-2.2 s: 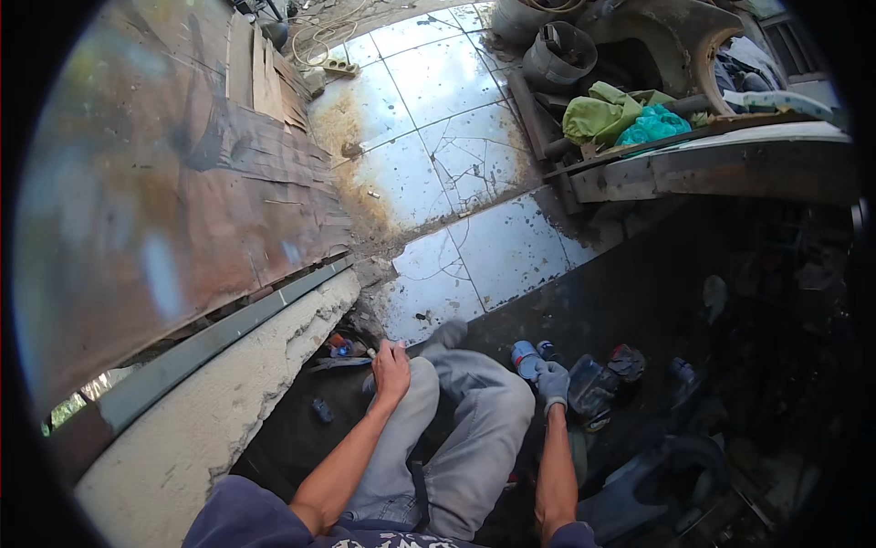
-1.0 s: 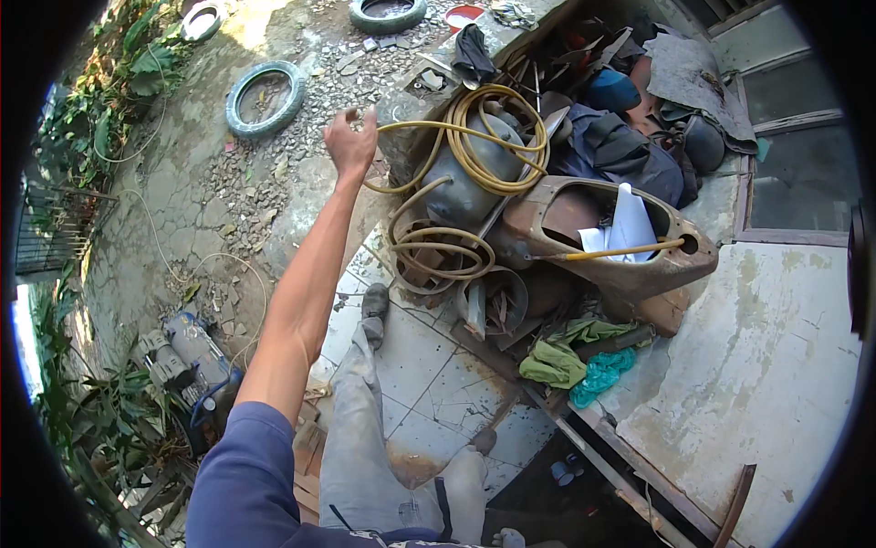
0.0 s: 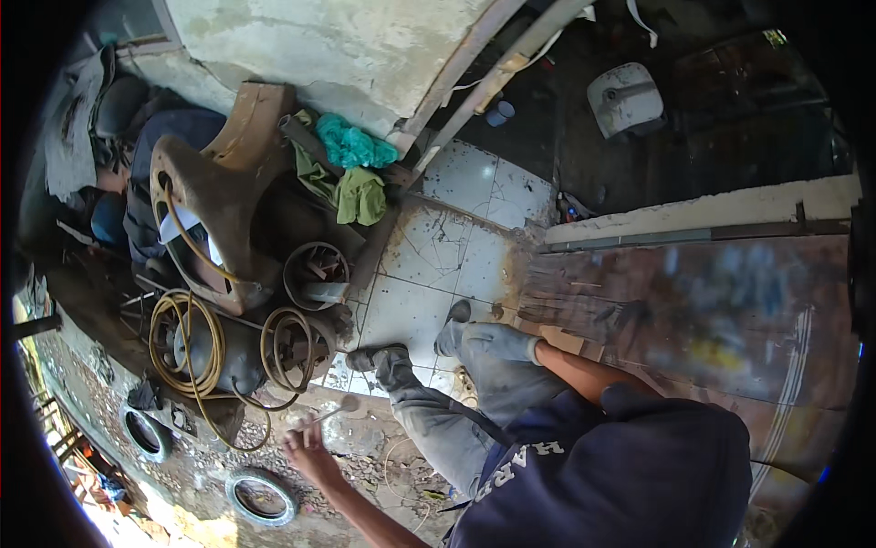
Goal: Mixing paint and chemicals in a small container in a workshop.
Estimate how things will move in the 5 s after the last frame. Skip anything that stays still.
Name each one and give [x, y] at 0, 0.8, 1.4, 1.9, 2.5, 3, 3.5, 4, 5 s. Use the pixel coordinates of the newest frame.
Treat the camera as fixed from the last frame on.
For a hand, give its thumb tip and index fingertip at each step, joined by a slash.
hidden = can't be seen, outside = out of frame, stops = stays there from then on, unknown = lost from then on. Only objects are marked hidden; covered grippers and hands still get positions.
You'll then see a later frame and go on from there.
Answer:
small long-handled stirring spoon: [330, 414] [551, 283] [614, 164] [627, 103] [566, 71] [537, 80] [536, 98] [503, 107] [493, 109]
left hand: [284, 437]/[288, 432] [547, 265]/[538, 264] [609, 164]/[607, 167] [592, 121]/[590, 123] [531, 121]/[511, 122] [498, 120]/[479, 122] [497, 117]/[477, 118] [490, 132]/[478, 126] [498, 125]/[477, 124]
right hand: [475, 348]/[471, 348] [562, 303]/[557, 309] [613, 161]/[609, 165] [629, 99]/[624, 104] [570, 67]/[565, 70] [541, 75]/[536, 75] [541, 92]/[535, 91] [506, 106]/[503, 105] [495, 109]/[493, 107]

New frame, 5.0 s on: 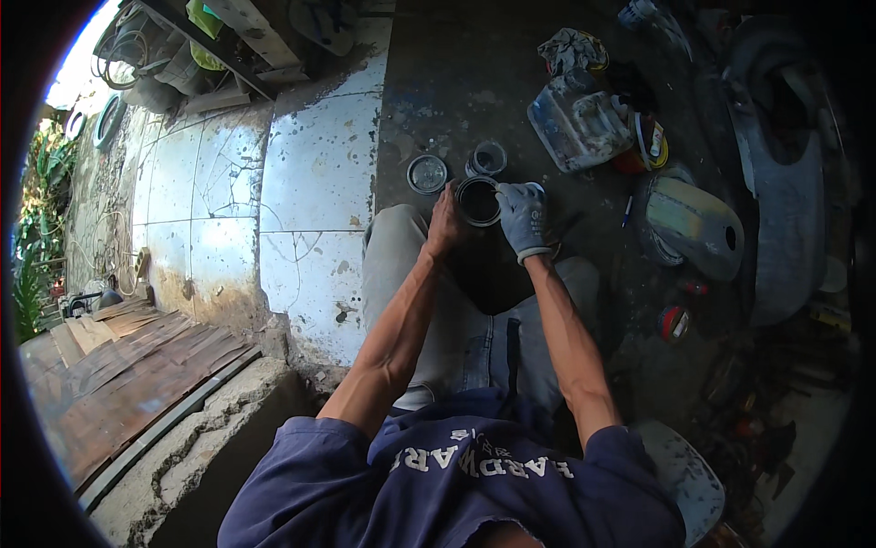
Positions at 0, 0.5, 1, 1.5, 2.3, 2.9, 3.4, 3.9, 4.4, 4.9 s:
small long-handled stirring spoon: [493, 189] [509, 206] [511, 234] [496, 267] [515, 243] [515, 252] [509, 258] [503, 251] [510, 227] [528, 218]
red and blue Nippon Paint can: [478, 201] [485, 209] [493, 256] [502, 259] [502, 256] [501, 258] [501, 256] [498, 258] [495, 248] [506, 247]
left hand: [481, 228]/[456, 177] [493, 234]/[466, 187] [492, 261]/[461, 214] [492, 262]/[462, 214] [490, 262]/[461, 213] [488, 265]/[464, 218] [491, 261]/[461, 215] [490, 259]/[455, 211] [496, 254]/[452, 202] [511, 253]/[481, 197]
right hand: [497, 194]/[499, 189] [509, 214]/[511, 209] [514, 252]/[518, 245] [505, 279]/[508, 267] [522, 262]/[522, 254] [516, 271]/[520, 257] [521, 262]/[521, 258] [521, 258]/[521, 255] [513, 243]/[515, 241] [531, 231]/[530, 233]

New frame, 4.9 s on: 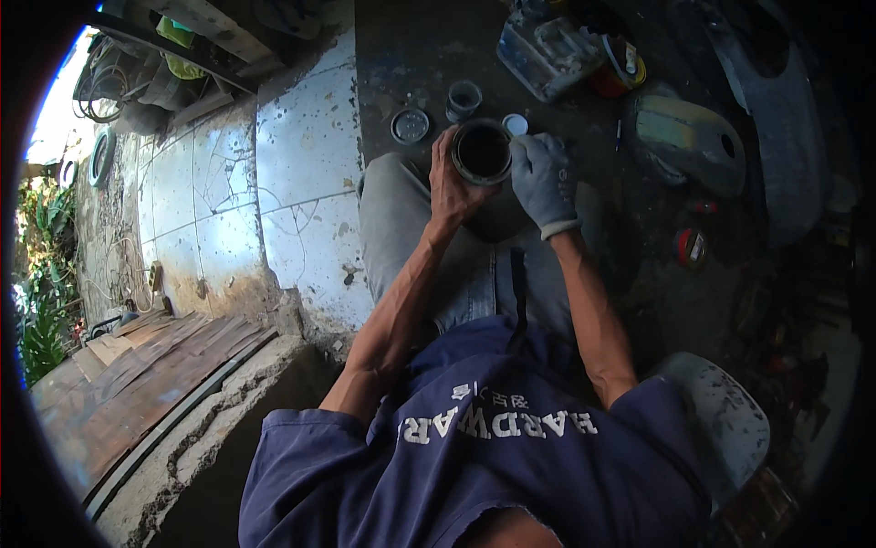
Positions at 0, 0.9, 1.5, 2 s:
small long-handled stirring spoon: [506, 134] [487, 158] [498, 166] [510, 137]
right hand: [511, 146]/[512, 149] [498, 159]/[499, 153] [505, 159]/[509, 163] [513, 148]/[514, 150]

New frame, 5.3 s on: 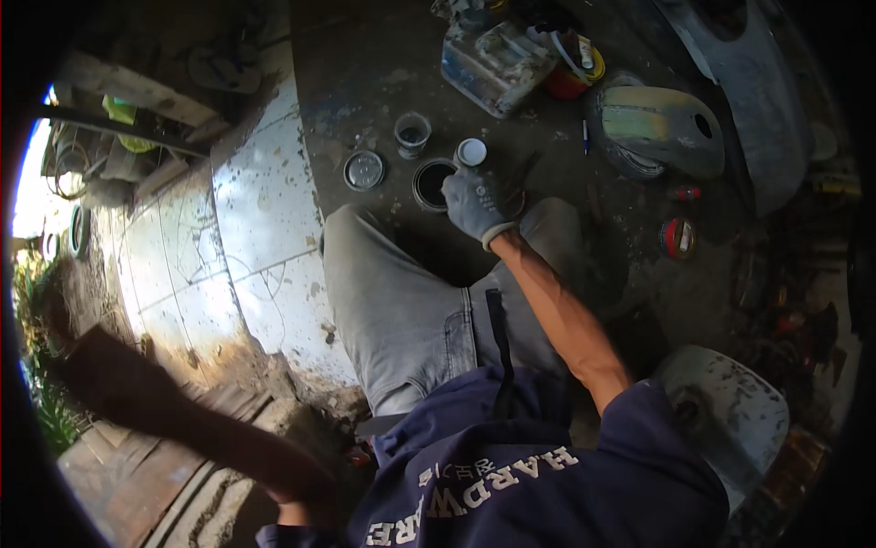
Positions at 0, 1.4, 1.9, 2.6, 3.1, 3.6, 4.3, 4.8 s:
small long-handled stirring spoon: hidden hidden [452, 178] [443, 178] [454, 188] [441, 168] [448, 160] [439, 163]
right hand: [458, 183]/[462, 185] [470, 192]/[469, 190] [461, 179]/[463, 182] [454, 180]/[458, 185] [461, 181]/[463, 183] [464, 171]/[469, 170] [454, 163]/[460, 168] [446, 164]/[451, 168]

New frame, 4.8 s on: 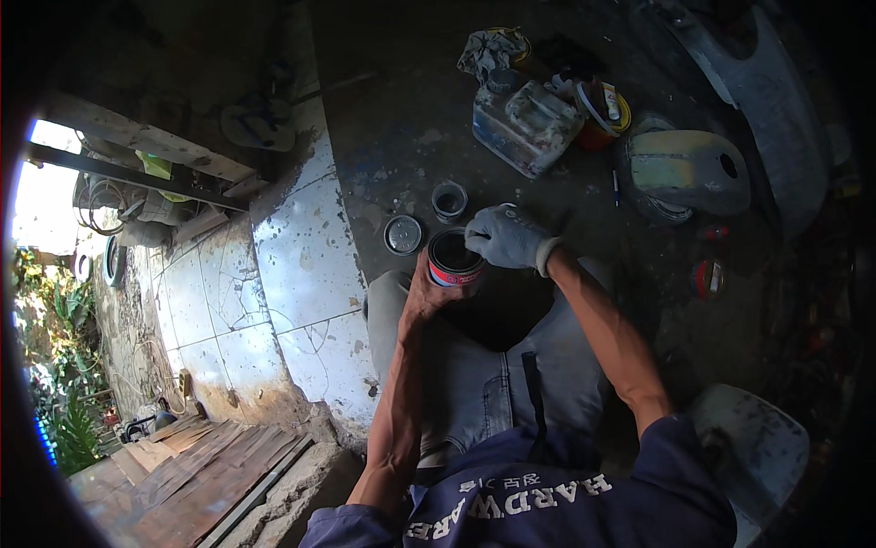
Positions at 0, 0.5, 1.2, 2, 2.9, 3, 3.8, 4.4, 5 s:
small long-handled stirring spoon: [467, 236] [465, 227] [462, 243] [482, 215] [457, 192] [456, 192] [442, 196] [455, 191] hidden
red and blue Nippon Paint can: [454, 260] [451, 255] [444, 254] [432, 243] [406, 254] [405, 254] [410, 243] [412, 234] [411, 230]
left hand: [475, 290]/[456, 240] [466, 288]/[448, 237] [453, 284]/[426, 230] [447, 271]/[425, 222] [405, 276]/[397, 234] [403, 276]/[396, 234] [401, 252]/[408, 225] [406, 234]/[410, 213] [406, 226]/[408, 210]
right hand: [473, 237]/[478, 239] [470, 225]/[474, 227] [479, 240]/[483, 236] [514, 201]/[512, 211] [463, 174]/[462, 170] [462, 175]/[460, 172] [448, 194]/[446, 188] [460, 182]/[459, 181] [458, 191]/[458, 188]

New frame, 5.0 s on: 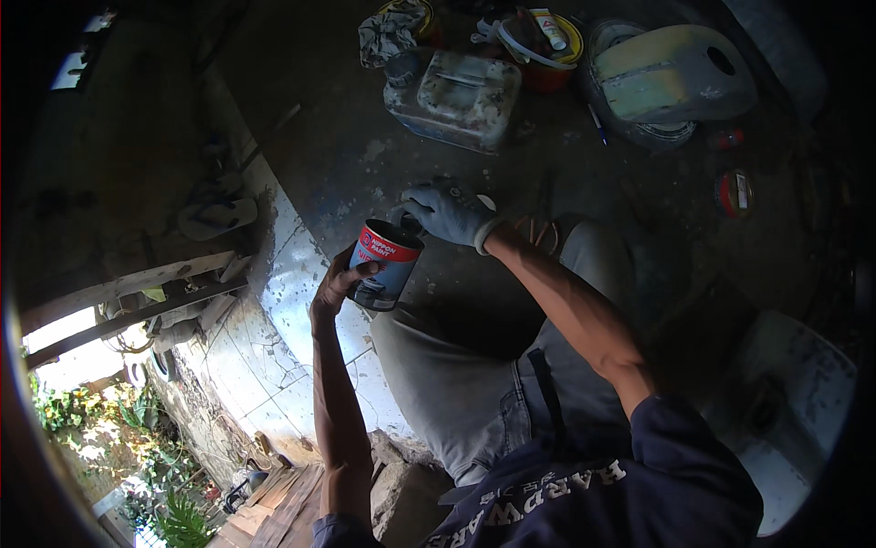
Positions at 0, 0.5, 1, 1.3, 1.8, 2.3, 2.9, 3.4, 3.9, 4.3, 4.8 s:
red and blue Nippon Paint can: [383, 266] [382, 266] [376, 264] [372, 265] [370, 265] [366, 266] [367, 267] [371, 270] [375, 271] [376, 266] [364, 271]
left hand: [371, 270]/[376, 241] [369, 271]/[376, 243] [361, 267]/[370, 242] [360, 267]/[367, 241] [357, 269]/[363, 241] [352, 271]/[359, 240] [355, 274]/[359, 240] [362, 281]/[363, 243] [364, 285]/[363, 244] [366, 282]/[366, 240] [349, 285]/[355, 246]

